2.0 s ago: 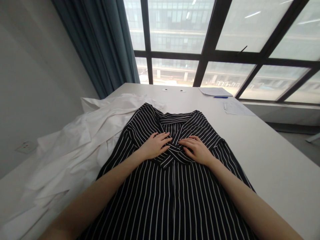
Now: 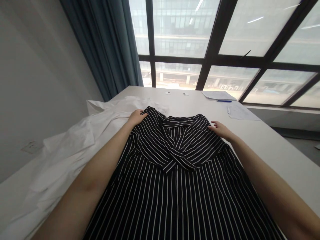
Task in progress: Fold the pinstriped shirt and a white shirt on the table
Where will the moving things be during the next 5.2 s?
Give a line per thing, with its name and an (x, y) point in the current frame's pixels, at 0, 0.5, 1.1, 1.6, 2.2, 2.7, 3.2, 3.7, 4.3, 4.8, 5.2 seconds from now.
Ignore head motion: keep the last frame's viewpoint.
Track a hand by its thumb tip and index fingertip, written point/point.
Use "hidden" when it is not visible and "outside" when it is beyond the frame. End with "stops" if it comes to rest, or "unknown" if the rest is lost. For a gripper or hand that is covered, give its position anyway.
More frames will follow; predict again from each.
black pinstriped shirt: (177, 181) (177, 182) (180, 208) (182, 203) (191, 184) (195, 189) stops
left hand: (147, 115)/(145, 112) (143, 112)/(142, 112) (107, 171)/(120, 167) (130, 138)/(128, 140) (139, 150)/(136, 148) (141, 158)/(134, 150) (129, 195)/(125, 180) (123, 190)/(126, 188) (132, 208)/(149, 203) (127, 214)/(138, 213) (185, 164)/(191, 155)
right hand: (207, 127)/(209, 123) (218, 121)/(218, 120) (264, 192)/(259, 190) (239, 160)/(239, 162) (247, 163)/(247, 159) (257, 171)/(253, 160) (264, 214)/(254, 200) (267, 218)/(261, 195) (270, 227)/(240, 204) outside/(258, 217) (206, 158)/(202, 148)

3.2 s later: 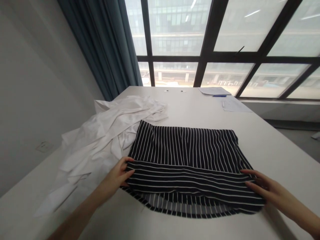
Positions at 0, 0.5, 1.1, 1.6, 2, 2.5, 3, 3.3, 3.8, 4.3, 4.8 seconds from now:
black pinstriped shirt: (189, 168) (190, 169) (187, 169) (190, 170) (189, 169) (191, 179) stops
left hand: (137, 170)/(133, 162) (132, 167)/(134, 167) (140, 181)/(153, 178) (137, 182)/(145, 182) (182, 149)/(187, 142) (176, 157)/(181, 145) (161, 138)/(160, 130) (184, 143)/(182, 133) (168, 141)/(166, 131) (170, 143)/(170, 134) (179, 168)/(181, 152)
right hand: (244, 181)/(239, 174) (246, 183)/(244, 169) (248, 190)/(226, 176) (254, 200)/(240, 185) (200, 144)/(197, 137) (207, 152)/(204, 143) (205, 141)/(203, 135) (190, 140)/(187, 135) (206, 143)/(205, 135) (212, 144)/(212, 135) (200, 165)/(197, 152)

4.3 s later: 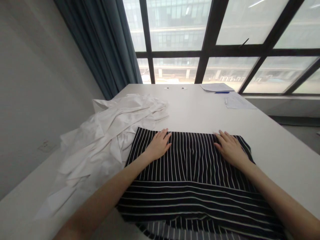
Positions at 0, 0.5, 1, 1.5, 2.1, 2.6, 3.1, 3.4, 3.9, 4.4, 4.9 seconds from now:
left hand: (170, 143)/(171, 134) (180, 169)/(182, 152) (146, 163)/(148, 149) (148, 131)/(149, 129) (152, 135)/(152, 134) (153, 131)/(152, 131) (163, 143)/(165, 141) (162, 137)/(164, 137) (163, 143)/(158, 145) (165, 140)/(161, 144) (163, 132)/(160, 136)
right hand: (215, 143)/(214, 134) (202, 165)/(199, 152) (240, 169)/(235, 155) (226, 141)/(222, 139) (183, 136)/(182, 134) (182, 139)/(176, 130) (174, 143)/(172, 142) (171, 145)/(168, 141) (173, 142)/(172, 143) (170, 142)/(171, 143) (170, 142)/(175, 147)

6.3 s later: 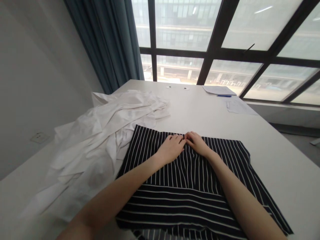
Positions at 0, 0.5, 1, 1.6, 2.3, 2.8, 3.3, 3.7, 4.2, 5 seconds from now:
black pinstriped shirt: (192, 183) (191, 185) (191, 185) (191, 185) (191, 185) (192, 188) (192, 190) (192, 190) (191, 177) (191, 178)
left hand: (183, 148)/(185, 142) (183, 154)/(185, 141) (166, 156)/(168, 141) (184, 197)/(188, 174) (147, 185)/(154, 166) (158, 226)/(171, 204) (158, 229)/(171, 218) (175, 237)/(187, 218) (180, 211)/(188, 197) (170, 219)/(186, 199)
right hand: (185, 139)/(185, 141) (189, 144)/(185, 139) (217, 150)/(213, 139) (192, 175)/(188, 157) (239, 183)/(234, 166) (256, 204)/(257, 190) unknown

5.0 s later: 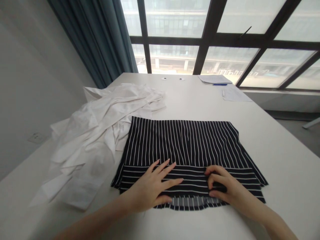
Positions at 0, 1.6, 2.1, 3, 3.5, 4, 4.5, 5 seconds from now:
black pinstriped shirt: (187, 163) (188, 162) (186, 163) (185, 164) (189, 164) (203, 176) (173, 182) (172, 181)
left hand: (169, 198)/(183, 180) (122, 172)/(121, 163) (125, 172)/(133, 162) (158, 189)/(164, 165) (150, 185)/(155, 164) (160, 171)/(163, 160) (149, 121)/(161, 131) (161, 152)/(160, 128)
right hand: (209, 192)/(210, 192) (246, 172)/(246, 159) (251, 167)/(251, 159) (238, 167)/(243, 155) (245, 156)/(247, 154) (256, 148)/(256, 147) (154, 180)/(144, 168) (191, 160)/(184, 160)

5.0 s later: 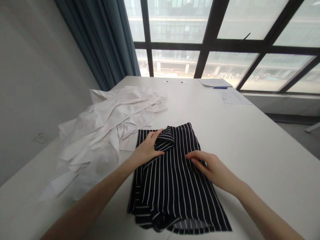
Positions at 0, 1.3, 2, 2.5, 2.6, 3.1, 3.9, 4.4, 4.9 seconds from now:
black pinstriped shirt: (174, 180) (165, 178) (182, 155) (182, 155) (182, 156) (192, 147) stops
left hand: (163, 152)/(163, 129) (143, 140)/(141, 129) (146, 137)/(146, 128) (144, 135)/(144, 129) (144, 135)/(145, 129) (150, 144)/(154, 136) (157, 152)/(161, 142) (146, 151)/(159, 142) (145, 153)/(159, 148)
right hand: (192, 159)/(186, 159) (190, 220)/(180, 214) (219, 164)/(207, 153) (216, 174)/(203, 166) (211, 181)/(196, 171) (228, 164)/(213, 160) (219, 163)/(214, 162) (226, 164)/(220, 162) (213, 176)/(212, 173)

